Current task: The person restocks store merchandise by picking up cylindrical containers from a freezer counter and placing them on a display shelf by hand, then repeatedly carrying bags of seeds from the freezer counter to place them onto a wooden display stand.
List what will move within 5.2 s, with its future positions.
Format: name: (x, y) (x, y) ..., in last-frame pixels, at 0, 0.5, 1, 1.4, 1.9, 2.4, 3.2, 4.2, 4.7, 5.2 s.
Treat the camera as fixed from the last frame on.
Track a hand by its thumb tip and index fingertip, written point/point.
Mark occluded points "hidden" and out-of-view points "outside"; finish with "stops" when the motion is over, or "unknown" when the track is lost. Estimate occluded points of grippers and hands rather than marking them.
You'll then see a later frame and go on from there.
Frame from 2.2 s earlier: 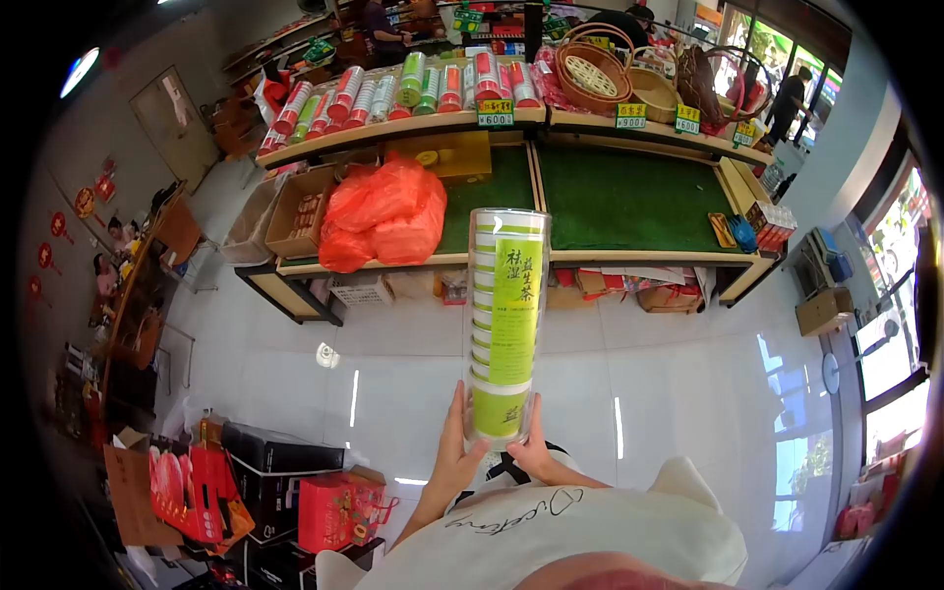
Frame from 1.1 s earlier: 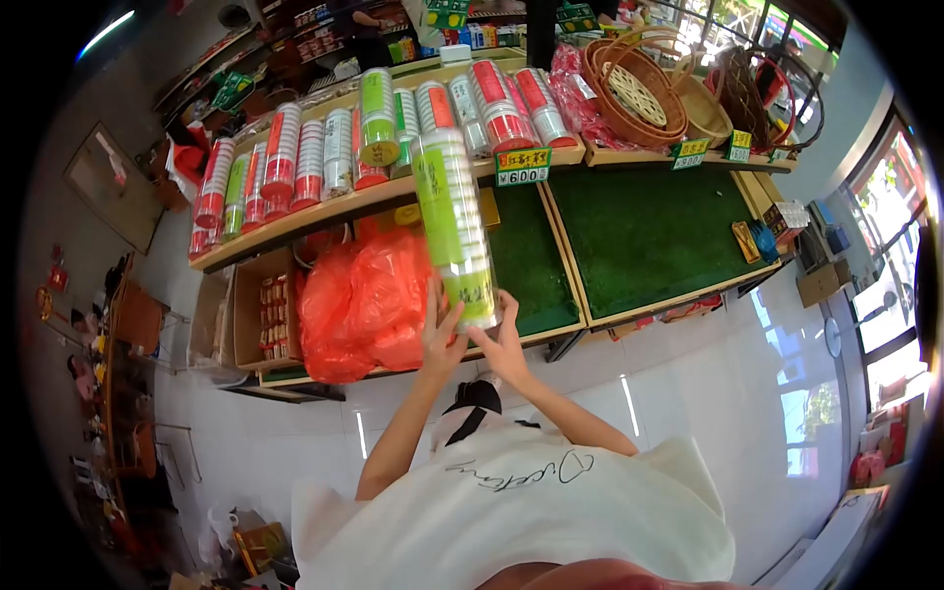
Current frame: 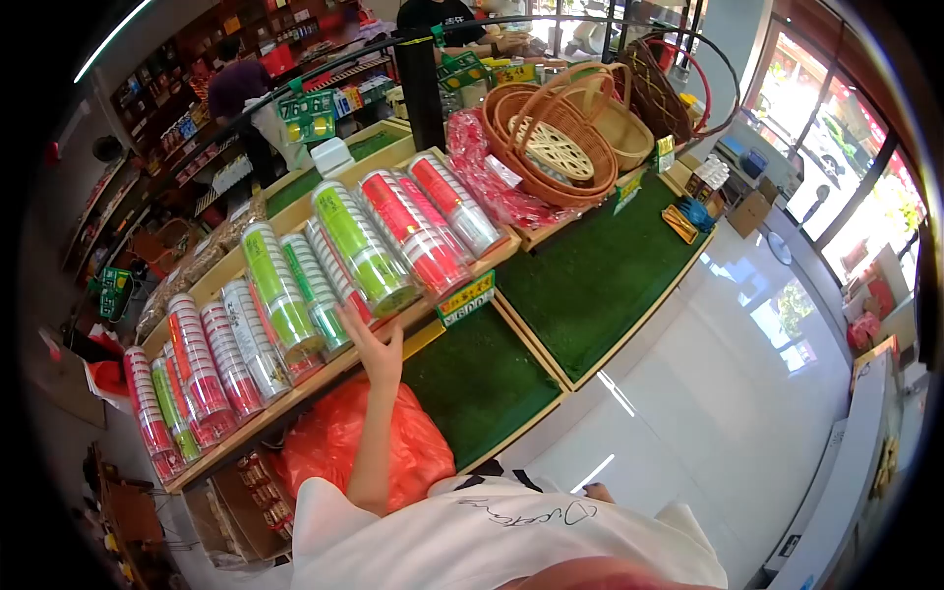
left hand: (396, 323)/(351, 300) (561, 482)/(551, 457) (666, 504)/(664, 486) (717, 485)/(714, 471) (811, 478)/(809, 471) (822, 462)/(817, 461) (843, 436)/(839, 435) (884, 476)/(881, 479) unknown
right hand: (582, 487)/(583, 490) (624, 520)/(624, 516) (701, 545)/(703, 540) (708, 557)/(708, 553) (746, 554)/(748, 550) (770, 551)/(770, 548) (833, 509)/(832, 507) unknown

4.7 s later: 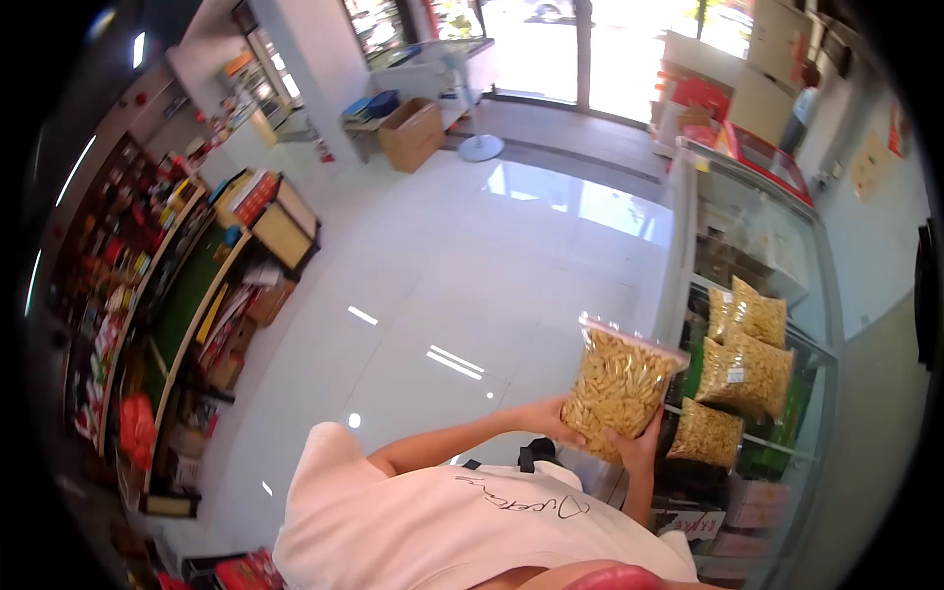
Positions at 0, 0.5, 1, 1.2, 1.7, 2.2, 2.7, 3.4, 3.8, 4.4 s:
clear zip bag of seeds: (618, 388) (287, 507) (209, 519) (179, 491) (153, 470) (130, 463) (126, 444) (116, 419) (116, 390) (137, 326)
left hand: (581, 443)/(594, 405) (324, 552)/(297, 518) (237, 551)/(219, 533) (200, 522)/(186, 508) (163, 489)/(159, 482) (138, 474)/(138, 472) (129, 453)/(130, 453) (120, 426)/(123, 429) (118, 400)/(121, 399) (135, 335)/(141, 330)
right hand: (610, 431)/(647, 398) (321, 545)/(307, 476) (226, 535)/(217, 498) (195, 505)/(190, 476) (163, 476)/(160, 457) (136, 466)/(132, 452) (130, 447)/(131, 437) (115, 417)/(118, 411) (114, 393)/(119, 384) (136, 335)/(143, 326)

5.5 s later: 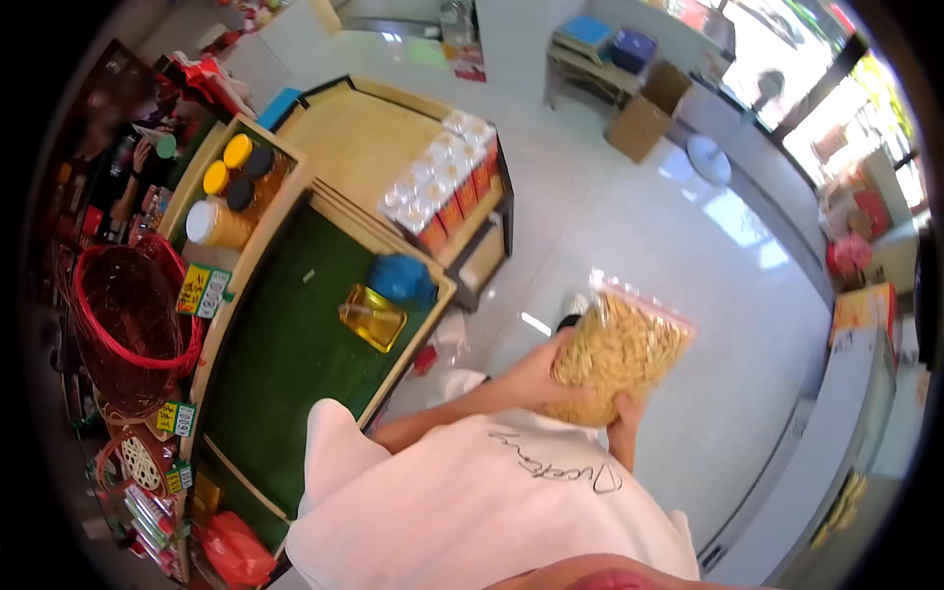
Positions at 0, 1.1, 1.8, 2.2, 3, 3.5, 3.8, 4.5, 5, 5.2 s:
clear zip bag of seeds: (617, 354) (443, 65) (392, 152) (399, 177) hidden hidden hidden hidden hidden hidden
left hand: (590, 391)/(590, 336) (456, 58)/(447, 66) (397, 100)/(399, 119) (533, 119)/(539, 132) (660, 143)/(660, 148) (729, 199)/(725, 201) (735, 214)/(729, 214) (811, 350)/(807, 350) (821, 395)/(817, 394) (836, 421)/(834, 420)
right hand: (620, 400)/(635, 363) (490, 49)/(477, 56) (393, 136)/(396, 143) (410, 159)/(411, 160) (587, 181)/(579, 186) (656, 261)/(648, 263) (727, 339)/(720, 341) (755, 410)/(754, 411) (770, 468)/(768, 467) (781, 492)/(778, 492)

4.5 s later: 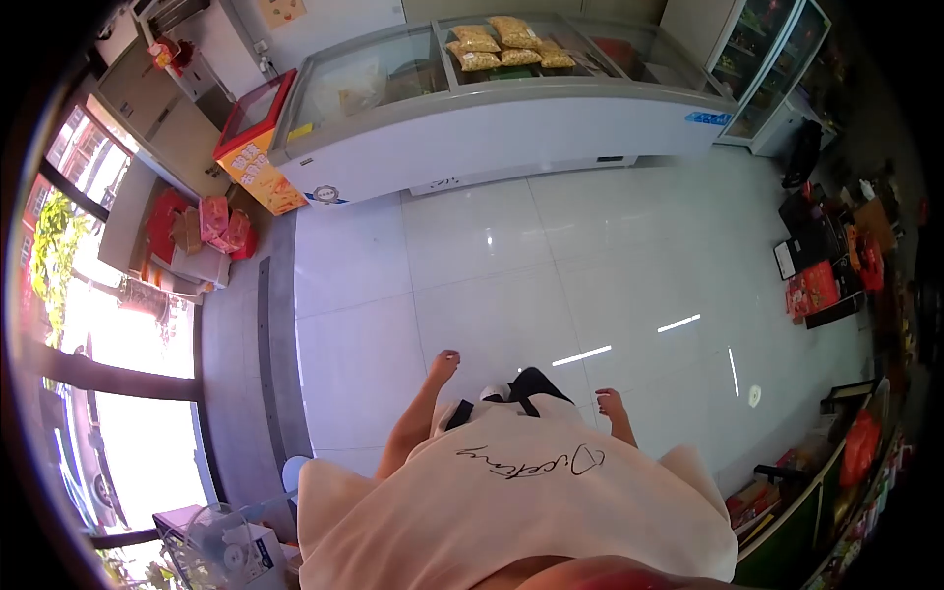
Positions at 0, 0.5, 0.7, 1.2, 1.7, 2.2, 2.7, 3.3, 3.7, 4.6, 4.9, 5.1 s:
clear zip bag of seeds: (470, 34) (470, 34) (470, 34) (475, 39) (470, 43) (548, 59) (377, 238) outside outside hidden hidden hidden
left hand: (456, 356)/(457, 354) (465, 259)/(463, 261) (463, 190)/(459, 191) (476, 47)/(463, 46) (466, 27)/(466, 34) (500, 33)/(524, 28) (347, 115)/(429, 123) (247, 495)/outside outside unknown
right hand: (599, 403)/(594, 395) (601, 281)/(596, 279) (587, 209)/(586, 211) (493, 36)/(495, 35) (474, 20)/(486, 34) (505, 37)/(541, 50) (312, 122)/(322, 175) (227, 514)/(222, 586) outside outside unknown

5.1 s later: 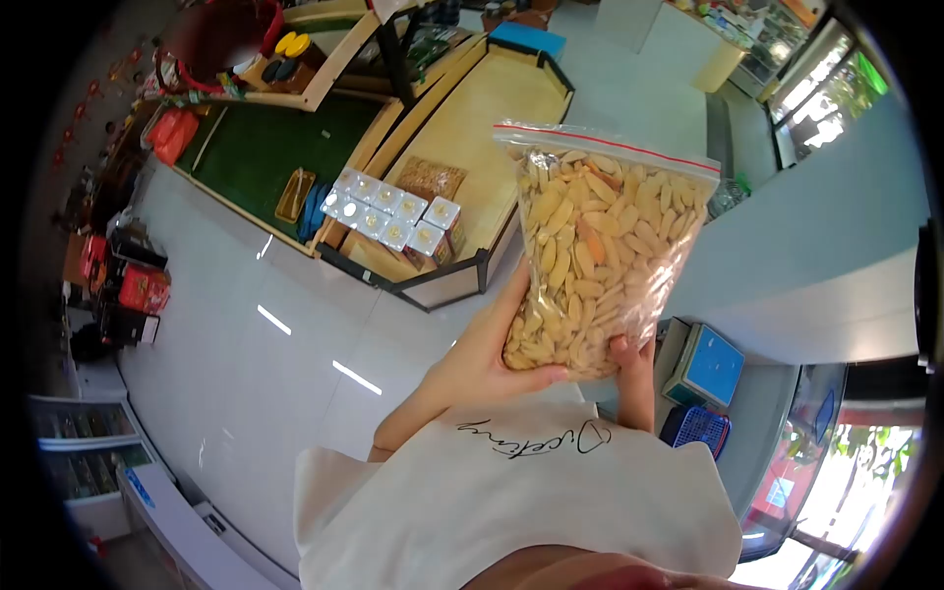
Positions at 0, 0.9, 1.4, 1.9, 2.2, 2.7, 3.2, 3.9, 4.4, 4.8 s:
clear zip bag of seeds: (602, 254) (470, 140) (442, 147) (438, 154) (438, 154) hidden hidden hidden hidden hidden
left hand: (561, 371)/(529, 248) (474, 144)/(455, 152) (490, 153)/(486, 152) (476, 314)/(472, 319) (442, 433)/(443, 433) (466, 486)/(470, 484) (370, 564)/(374, 561) outside outside outside
right hand: (607, 337)/(619, 288) (477, 134)/(477, 142) (448, 142)/(449, 138) (410, 169)/(406, 154) (376, 244)/(366, 224) (343, 298)/(338, 275) (254, 499)/(244, 486) (258, 506)/(255, 496) (253, 549)/(254, 541) (246, 567)/(247, 562)

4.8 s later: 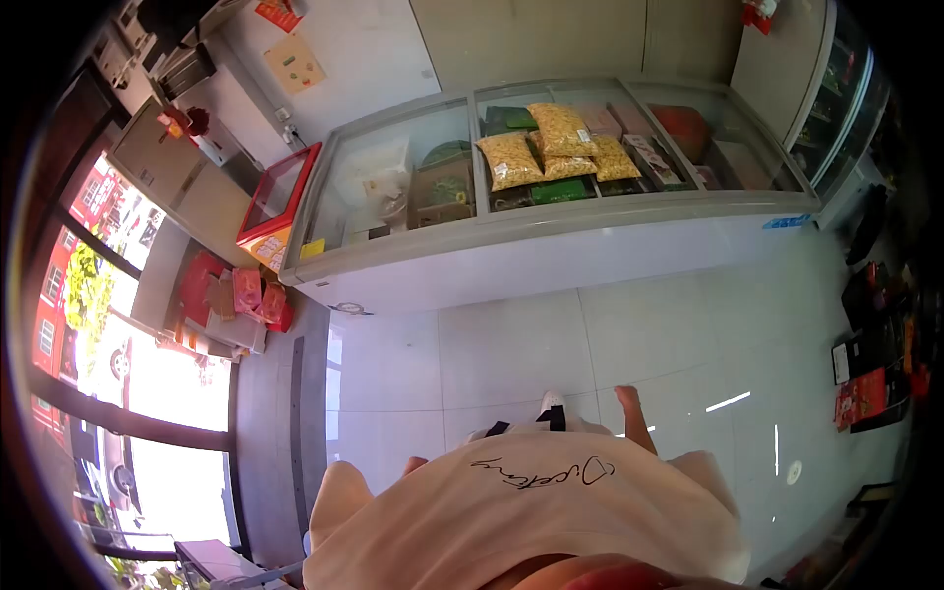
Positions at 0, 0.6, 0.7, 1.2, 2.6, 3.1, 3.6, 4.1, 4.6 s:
clear zip bag of seeds: (561, 130) (561, 130) (561, 130) (573, 133) outside outside outside hidden hidden
left hand: (432, 456)/(432, 459) (540, 182)/(531, 173) (542, 158)/(534, 154) (553, 143)/(551, 137) outside outside outside unknown
right hand: (612, 390)/(615, 392) (602, 190)/(605, 185) (595, 166)/(602, 163) (576, 142)/(595, 149) outside outside outside unknown

